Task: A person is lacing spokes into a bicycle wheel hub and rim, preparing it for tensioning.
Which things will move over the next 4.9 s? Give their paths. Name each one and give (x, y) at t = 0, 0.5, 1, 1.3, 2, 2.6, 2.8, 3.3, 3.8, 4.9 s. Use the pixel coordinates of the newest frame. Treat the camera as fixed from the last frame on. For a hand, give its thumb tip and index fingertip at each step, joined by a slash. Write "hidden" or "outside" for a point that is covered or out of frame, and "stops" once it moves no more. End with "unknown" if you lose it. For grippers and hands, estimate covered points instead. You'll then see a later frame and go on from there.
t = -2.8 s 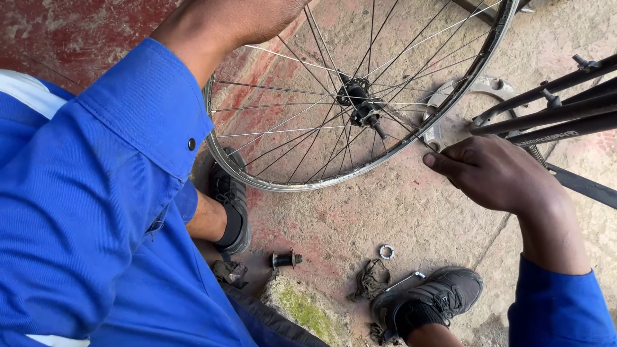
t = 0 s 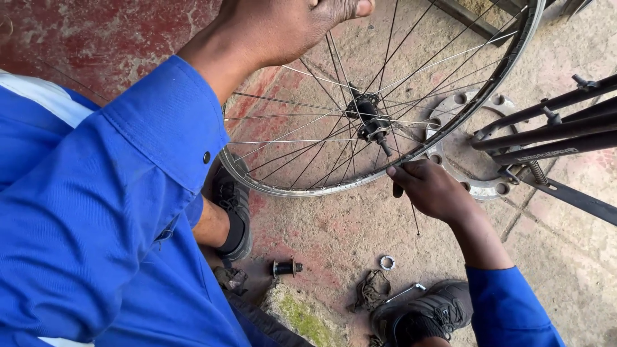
loose thin dark spoke: (406, 182) (405, 169) (406, 158) (403, 177) (405, 166) (408, 174) (407, 166) (406, 156) (393, 126) (396, 125)
right hand: (390, 168)/(396, 196) (389, 155)/(391, 183) (396, 139)/(406, 160) (396, 134)/(401, 157) (392, 131)/(403, 157) (395, 135)/(408, 158) (393, 131)/(403, 130) (390, 111)/(387, 121) (396, 117)/(407, 134) (396, 116)/(400, 132)

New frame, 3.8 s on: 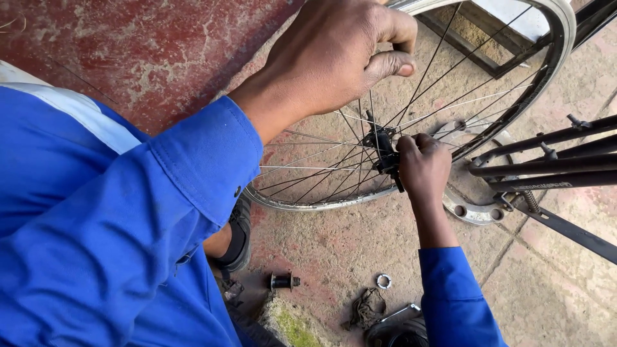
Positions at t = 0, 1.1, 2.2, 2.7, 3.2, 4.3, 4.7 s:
loose thin dark spoke: (403, 152) (406, 151) (406, 156) (419, 185) (413, 162) (406, 165) (409, 167)
left hand: (415, 70)/(395, 66) (418, 73)/(396, 71) (411, 65)/(389, 66) (406, 62)/(385, 62) (403, 62)/(381, 63) (412, 61)/(393, 60) (411, 64)/(395, 64)
right hand: (406, 144)/(416, 161) (406, 142)/(410, 158) (408, 162)/(411, 166) (417, 201)/(426, 214) (420, 171)/(420, 188) (411, 173)/(406, 183) (412, 178)/(410, 194)

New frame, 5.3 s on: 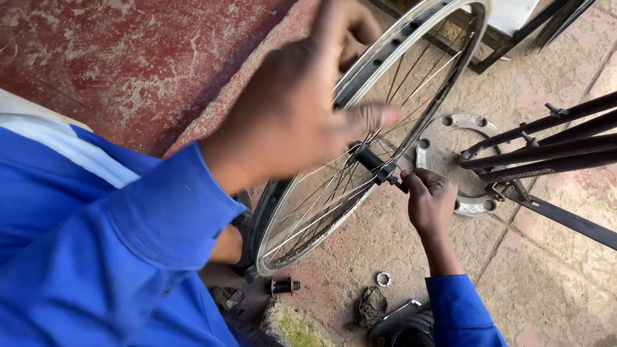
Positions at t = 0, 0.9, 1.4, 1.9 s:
bicycle wheel with silver rim and black hub: (370, 160) (350, 165) (356, 176) (342, 166)
loose thin dark spoke: (397, 167) (374, 165) (376, 174) (392, 183)
left hand: (385, 107)/(365, 42) (350, 134)/(354, 136) (358, 143)/(364, 148) (336, 140)/(345, 150)
right hand: (403, 171)/(411, 195) (384, 171)/(391, 196) (383, 180)/(381, 190) (407, 204)/(438, 219)

